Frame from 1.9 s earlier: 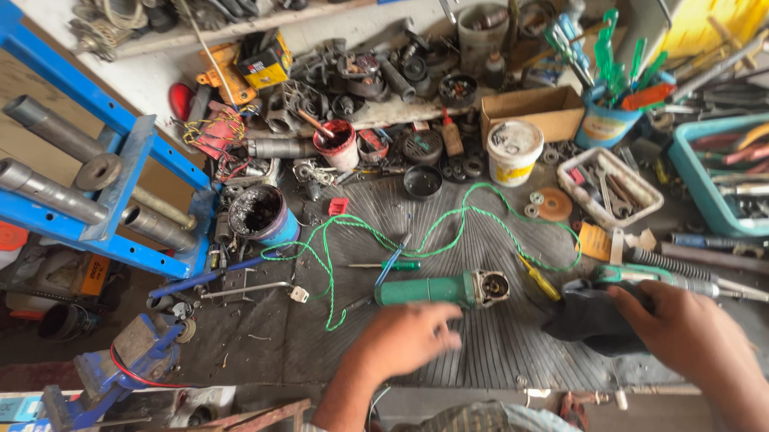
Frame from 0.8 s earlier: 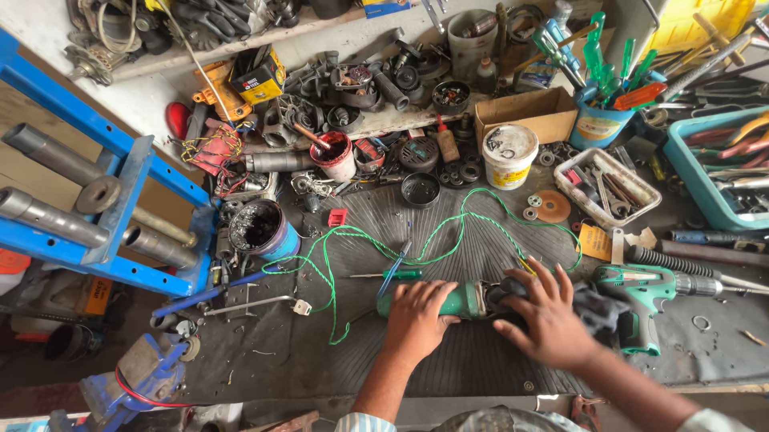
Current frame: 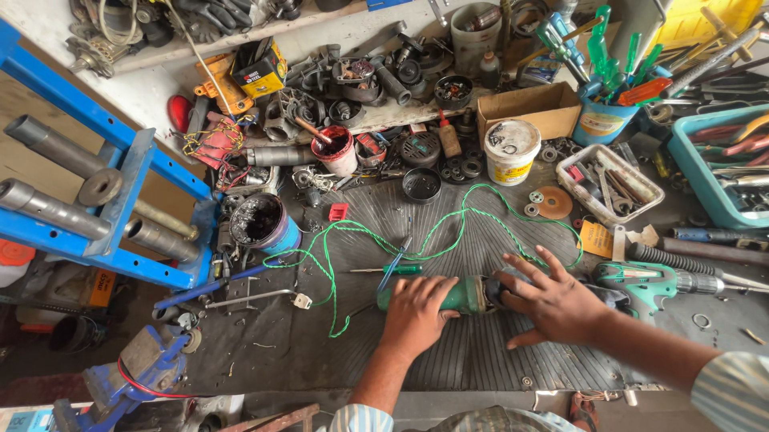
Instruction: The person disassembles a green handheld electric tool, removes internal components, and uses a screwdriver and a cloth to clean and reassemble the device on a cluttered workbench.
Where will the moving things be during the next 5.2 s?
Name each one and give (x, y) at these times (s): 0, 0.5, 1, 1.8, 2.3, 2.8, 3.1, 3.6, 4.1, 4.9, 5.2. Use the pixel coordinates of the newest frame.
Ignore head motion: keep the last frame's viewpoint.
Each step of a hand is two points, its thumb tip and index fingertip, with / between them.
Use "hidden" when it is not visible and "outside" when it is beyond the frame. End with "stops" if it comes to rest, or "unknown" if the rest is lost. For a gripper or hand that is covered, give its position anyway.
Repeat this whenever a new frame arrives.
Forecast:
green angle grinder: (447, 294) (448, 299) (447, 298) (446, 299) (447, 300) stops
dark grey cloth: (559, 298) (570, 303) (576, 302) (575, 303) (567, 292) (556, 355) (551, 312) (555, 330) (557, 344) (533, 342) (523, 330)
left hand: (456, 315)/(454, 278) (455, 317)/(456, 282) (457, 319)/(455, 281) (457, 321)/(456, 283) (457, 320)/(456, 284) (453, 330)/(458, 295) stops
right hand: (509, 348)/(499, 294) (494, 333)/(505, 306) (509, 326)/(504, 310) (504, 312)/(503, 298) (491, 299)/(495, 280) (526, 353)/(541, 349) (555, 299)/(567, 272) (552, 294)/(551, 297) (553, 313)/(555, 304) (523, 338)/(527, 324) (500, 327)/(503, 310)

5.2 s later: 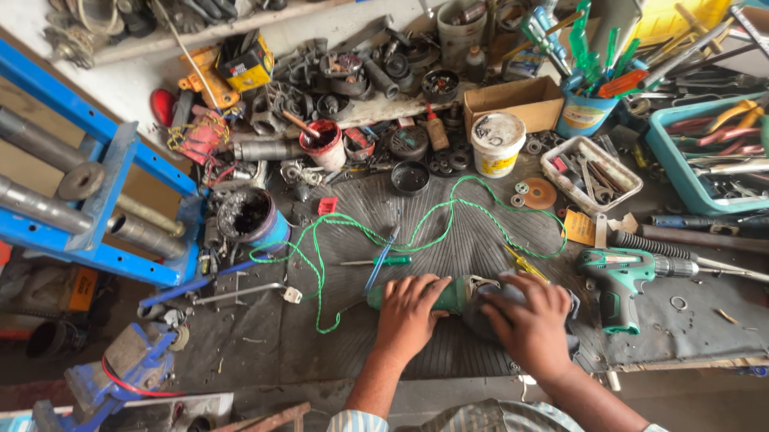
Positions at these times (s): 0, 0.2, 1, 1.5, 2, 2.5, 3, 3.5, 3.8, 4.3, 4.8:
dark grey cloth: (511, 317) (528, 321) (529, 316) (529, 312) (537, 330) (540, 313) (554, 201) (576, 177) stops
blue toothbrush: (382, 258) (382, 258) (382, 258) (382, 258) (382, 258) (382, 258) (382, 258) (391, 249) (387, 249) (495, 293) (484, 288)
left hand: (445, 316)/(447, 279) (444, 314)/(448, 279) (444, 316)/(447, 280) (443, 318)/(448, 283) (437, 312)/(448, 282) (447, 314)/(449, 277) (448, 303)/(444, 269) (385, 273)/(374, 259) (377, 263)/(375, 256) (483, 328)/(472, 309) (474, 306)/(452, 257)
right hand: (488, 314)/(491, 297) (482, 330)/(489, 295) (482, 341)/(486, 303) (495, 332)/(492, 308) (508, 322)/(496, 299) (487, 314)/(492, 298) (590, 197)/(596, 172) (538, 302)/(545, 309) (525, 319)/(524, 317) (499, 321)/(499, 327) (489, 325)/(490, 288)

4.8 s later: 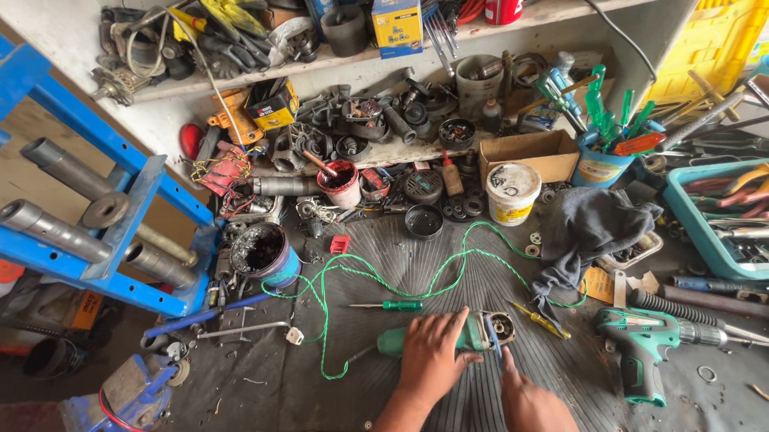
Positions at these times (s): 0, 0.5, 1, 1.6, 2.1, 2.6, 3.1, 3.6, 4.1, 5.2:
blue toothbrush: (495, 340) (491, 340) (492, 335) (496, 336) (495, 339) (498, 342) (503, 341) (570, 331) (529, 336) (503, 319)
right hand: (500, 380)/(502, 340) (498, 356)/(494, 318) (500, 368)/(497, 328) (491, 364)/(493, 332) (489, 354)/(495, 332) (490, 357)/(496, 334) (500, 355)/(507, 343) (579, 343)/(589, 315) (524, 358)/(522, 324) (525, 340)/(524, 315)

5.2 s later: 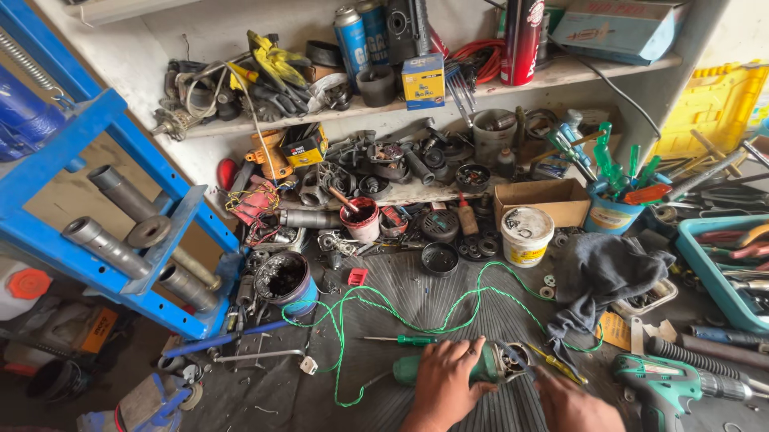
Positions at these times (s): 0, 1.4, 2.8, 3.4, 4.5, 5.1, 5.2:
green angle grinder: (461, 366) (463, 372) (464, 366) (465, 364) (507, 347) (509, 358) (498, 368)
blue toothbrush: (518, 361) (578, 359) (518, 388) (564, 322) stops
green-handled screwdriver: (407, 340) (407, 340) (407, 340) (407, 340) (407, 340) (345, 254) (360, 290)
left hand: (497, 391)/(481, 337) (497, 396)/(482, 344) (463, 352)/(464, 364) (447, 377)/(446, 348) (442, 318)/(430, 314) (321, 252)/(337, 242) (305, 282)/(345, 281)
right hand: (541, 384)/(539, 358) (588, 377)/(597, 359) (523, 394)/(522, 377) (581, 369)/(600, 371) (500, 307)/(487, 345) (516, 311)/(495, 346) (510, 324)/(486, 356)

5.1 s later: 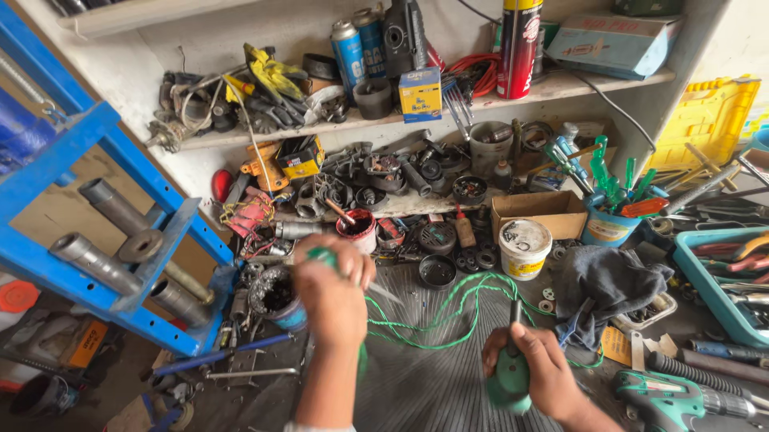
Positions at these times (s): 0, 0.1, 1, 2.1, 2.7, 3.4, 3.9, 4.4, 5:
green angle grinder: (509, 376) (498, 386) (492, 396) (493, 411) (493, 410) (492, 408) (482, 400) (496, 389) (499, 387)
green-handled screwdriver: (342, 271) (358, 310) (478, 343) (479, 365) hidden hidden (483, 374) (465, 350) (484, 313)
left hand: (317, 269)/(333, 257) (301, 302)/(342, 300) (456, 314)/(482, 336) (454, 350)/(473, 385) (469, 380)/(465, 409) (509, 343)/(519, 346) (495, 385)/(521, 346) (491, 351)/(484, 330) (500, 340)/(502, 341)
right hand: (516, 326)/(495, 363) (509, 339)/(486, 373) (502, 356)/(475, 369) (490, 367)/(476, 350) (480, 394)/(467, 366) (487, 358)/(473, 343) (487, 356)/(466, 362) (510, 317)/(471, 315) (519, 301)/(503, 263)

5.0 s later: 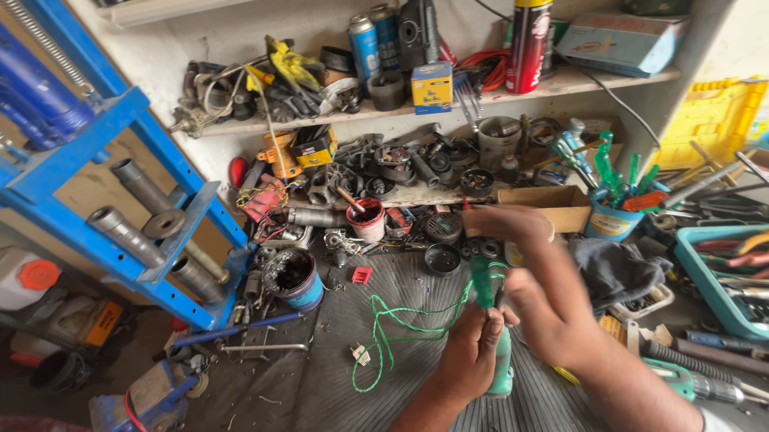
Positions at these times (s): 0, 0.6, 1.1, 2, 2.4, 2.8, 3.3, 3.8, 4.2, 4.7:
green angle grinder: (496, 362) (499, 356) (490, 351) (513, 355) (518, 362) (524, 361) (505, 349) stops
green-handled screwdriver: (484, 292) (505, 310) (489, 300) (523, 311) (528, 324) (528, 323) (513, 313) (514, 307) (516, 299) (512, 299)
left hand: (499, 319)/(501, 321) (516, 334)/(498, 309) (509, 330)/(491, 297) (535, 350)/(524, 322) (536, 354)/(523, 325) (547, 356)/(534, 328) (527, 346)/(503, 307) (521, 346)/(504, 298) (528, 346)/(515, 318) (521, 344)/(501, 300)
right hand: (514, 273)/(501, 238) (523, 268)/(528, 307) (509, 264)/(512, 300) (552, 254)/(544, 296) (579, 298)/(566, 326) (551, 283)/(551, 305) (535, 279)/(543, 309) (519, 272)/(507, 273) (521, 263)/(508, 270) (555, 273)/(513, 279)

